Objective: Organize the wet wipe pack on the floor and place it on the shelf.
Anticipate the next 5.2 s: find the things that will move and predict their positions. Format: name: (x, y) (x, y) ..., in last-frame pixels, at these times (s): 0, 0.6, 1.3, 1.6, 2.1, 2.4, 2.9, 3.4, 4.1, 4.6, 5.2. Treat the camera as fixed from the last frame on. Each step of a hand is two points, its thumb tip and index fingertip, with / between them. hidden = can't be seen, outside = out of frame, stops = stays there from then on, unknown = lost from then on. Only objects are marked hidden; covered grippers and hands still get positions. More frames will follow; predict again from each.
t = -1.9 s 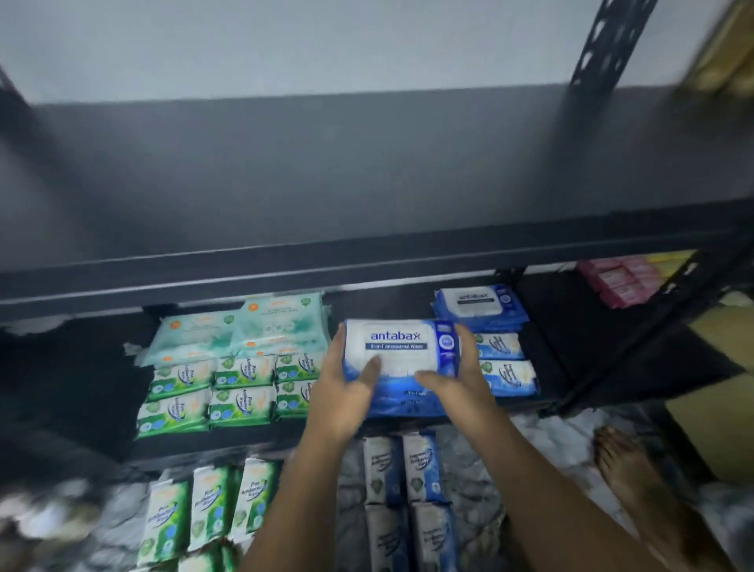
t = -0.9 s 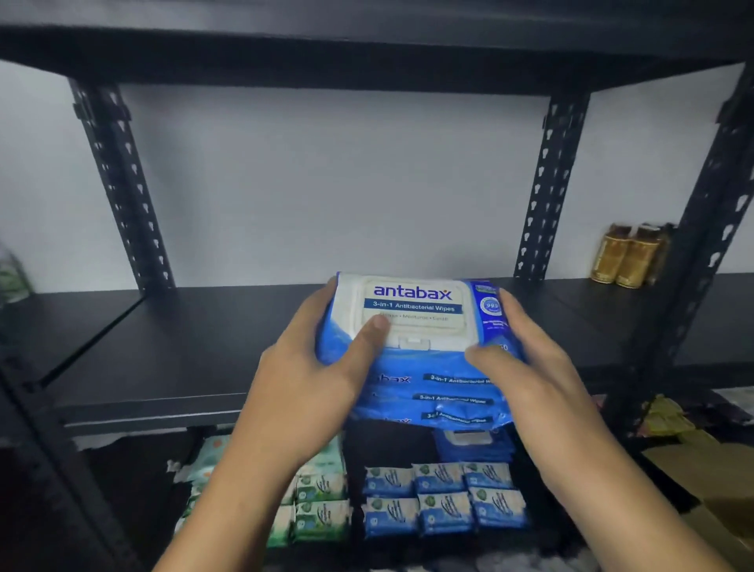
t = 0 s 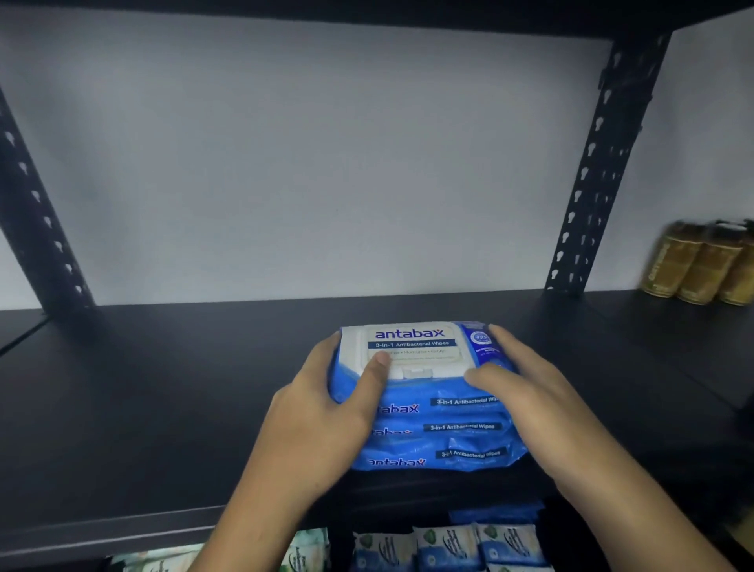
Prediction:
stack of three blue Antabax wipe packs: (422, 393) (415, 389) (414, 322) (410, 292) (412, 285) stops
stack of two blue Antabax wipe packs: (497, 514) (497, 514) (497, 514) (497, 514) (497, 514) (497, 514) (497, 514) (497, 514) (482, 490) (485, 489) (482, 481)
left hand: (379, 348)/(359, 323) (410, 458)/(410, 373) (409, 359)/(412, 303) (406, 319)/(407, 273) (403, 309)/(393, 258) (388, 334)/(395, 274) outside (452, 549)/(453, 514) (464, 494)/(449, 478) (469, 490)/(453, 475) (465, 485)/(445, 463)
right hand: (468, 371)/(450, 334) (445, 475)/(438, 367) (449, 363)/(442, 298) (437, 320)/(432, 266) (442, 309)/(457, 249) (476, 347)/(475, 289) outside (563, 543)/(565, 554) (518, 488)/(519, 496) (517, 499)/(508, 482) (497, 487)/(502, 472)

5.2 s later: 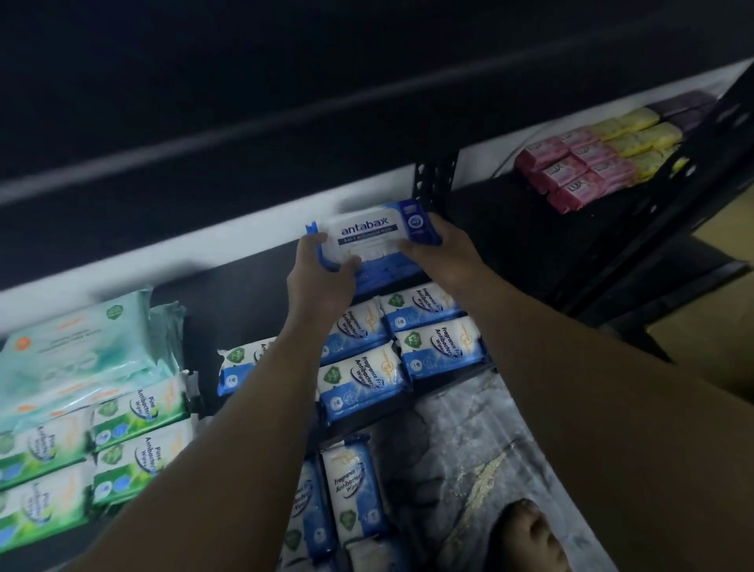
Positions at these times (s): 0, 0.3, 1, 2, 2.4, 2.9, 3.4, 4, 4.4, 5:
stack of two blue Antabax wipe packs: (373, 243) (379, 296) hidden hidden hidden hidden outside outside outside outside
left hand: (353, 255)/(324, 237) (354, 312)/(319, 285) unknown
right hand: (395, 246)/(404, 226) (404, 319)/(418, 284) unknown

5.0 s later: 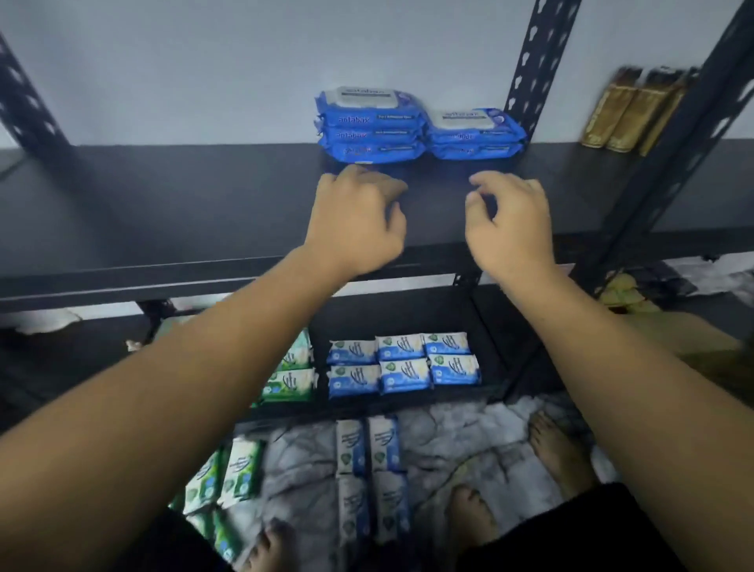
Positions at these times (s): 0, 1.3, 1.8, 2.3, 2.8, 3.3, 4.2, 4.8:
small blue-white wipe pack bundle: (353, 507) (355, 502) (349, 517) (339, 450) (328, 257) (348, 208) (348, 182) (348, 169)
small blue-white wipe pack bundle: (391, 505) (389, 501) (382, 512) (378, 436) (390, 226) (389, 197) (385, 177) (389, 168)
left hand: (392, 211)/(398, 198) (358, 504)/(348, 508) (358, 519)/(348, 518) (347, 452)/(341, 442) (333, 237)/(301, 212) (344, 186)/(332, 191) (335, 201)/(346, 190) (334, 194)/(339, 155)
right hand: (477, 192)/(473, 179) (386, 503)/(399, 503) (378, 509)/(395, 507) (375, 425)/(390, 424) (390, 211)/(417, 201) (390, 183)/(399, 186) (400, 202)/(393, 196) (412, 176)/(413, 146)

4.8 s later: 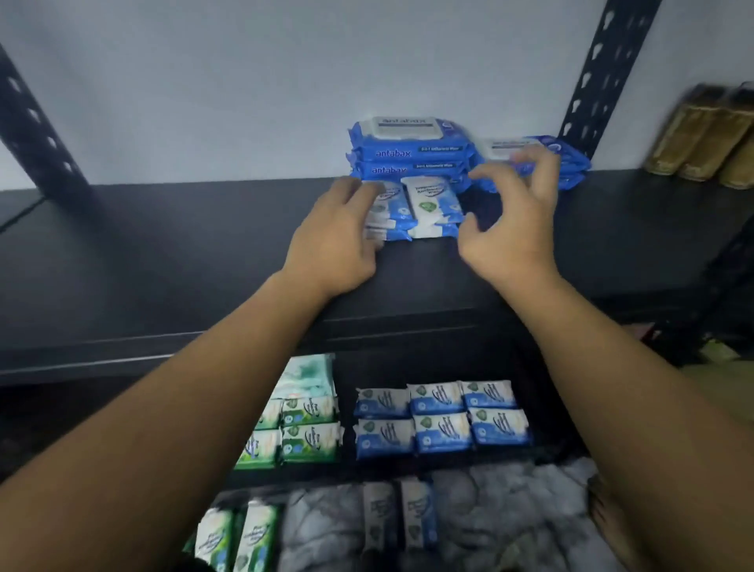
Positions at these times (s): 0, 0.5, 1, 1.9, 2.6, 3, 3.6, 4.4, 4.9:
small blue-white wipe pack bundle: (379, 515) (379, 515) (379, 515) (384, 529) (421, 358) (408, 291) (400, 286) (550, 249) (488, 201)
small blue-white wipe pack bundle: (418, 513) (418, 513) (418, 513) (429, 525) (519, 340) (467, 283) (464, 277) (598, 243) (523, 197)
left hand: (373, 242)/(379, 196) (355, 481)/(375, 471) (367, 536)/(368, 540) (387, 531)/(377, 513) (437, 338)/(382, 264) (416, 258)/(378, 249) (406, 339)/(421, 265) (549, 286)/(557, 239) (492, 228)/(486, 198)
right hand: (468, 221)/(470, 185) (502, 451)/(494, 443) (443, 521)/(441, 524) (422, 528)/(432, 526) (513, 333)/(536, 297) (472, 258)/(479, 262) (466, 330)/(450, 279) (609, 296)/(591, 255) (533, 224)/(519, 199)

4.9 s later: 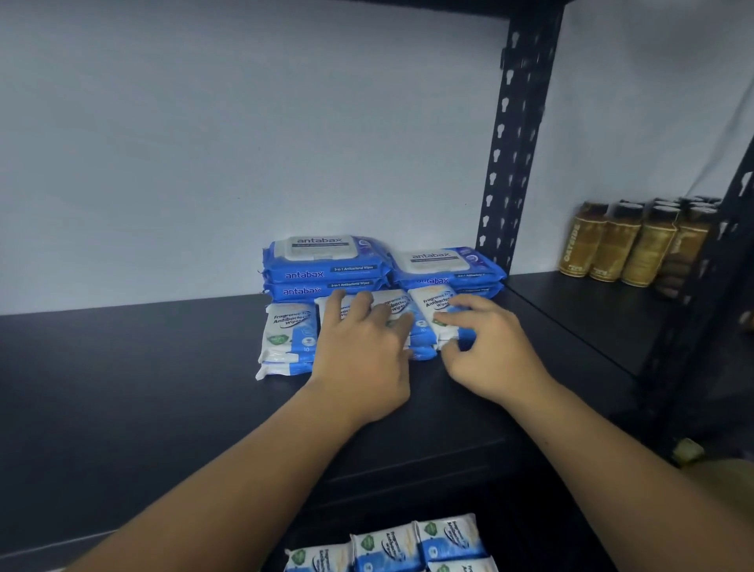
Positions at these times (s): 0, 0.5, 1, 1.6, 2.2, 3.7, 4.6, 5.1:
small blue-white wipe pack bundle: outside outside outside outside outside (232, 567) (224, 452) (285, 438)
small blue-white wipe pack bundle: outside outside outside outside outside (364, 540) (303, 458) (354, 443)
left hand: (407, 352)/(402, 317) (395, 401)/(392, 346) outside outside outside outside/(195, 517) (224, 513)/(209, 395) (287, 530)/(289, 431)
right hand: (453, 342)/(436, 315) (492, 374)/(494, 316) outside outside outside (340, 524)/(396, 532) (304, 526)/(281, 434) (373, 512)/(336, 434)

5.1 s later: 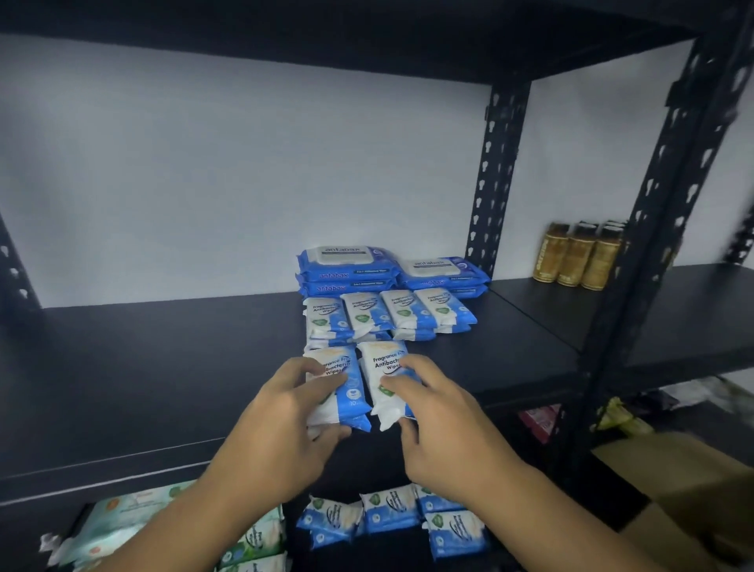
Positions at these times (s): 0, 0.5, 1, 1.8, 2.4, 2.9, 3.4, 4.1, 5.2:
small blue-white wipe pack bundle: (336, 386) (492, 361) (497, 320) (467, 300) (480, 311) stops
small blue-white wipe pack bundle: (390, 380) (545, 346) (530, 316) (505, 302) (513, 306) stops
small blue-white wipe pack bundle: (390, 508) (390, 508) (390, 508) (390, 508) (390, 508) (399, 506) (395, 515) (395, 531) (368, 476)
small blue-white wipe pack bundle: (456, 533) (456, 533) (456, 533) (456, 533) (456, 533) (455, 530) (455, 533) (459, 542) (457, 440)
left hand: (350, 430)/(347, 373) (510, 387)/(505, 342) (510, 340)/(496, 316) (485, 327)/(483, 289) (393, 540)/(405, 536) (394, 491)/(393, 472) (389, 501)/(389, 500) (398, 518)/(398, 503) (387, 470)/(360, 434)
right hand: (404, 419)/(379, 373) (546, 395)/(538, 356) (532, 355)/(530, 323) (517, 323)/(517, 285) (502, 531)/(503, 531) (460, 520)/(463, 544) (458, 519)/(469, 539) (460, 522)/(470, 542) (440, 434)/(446, 429)

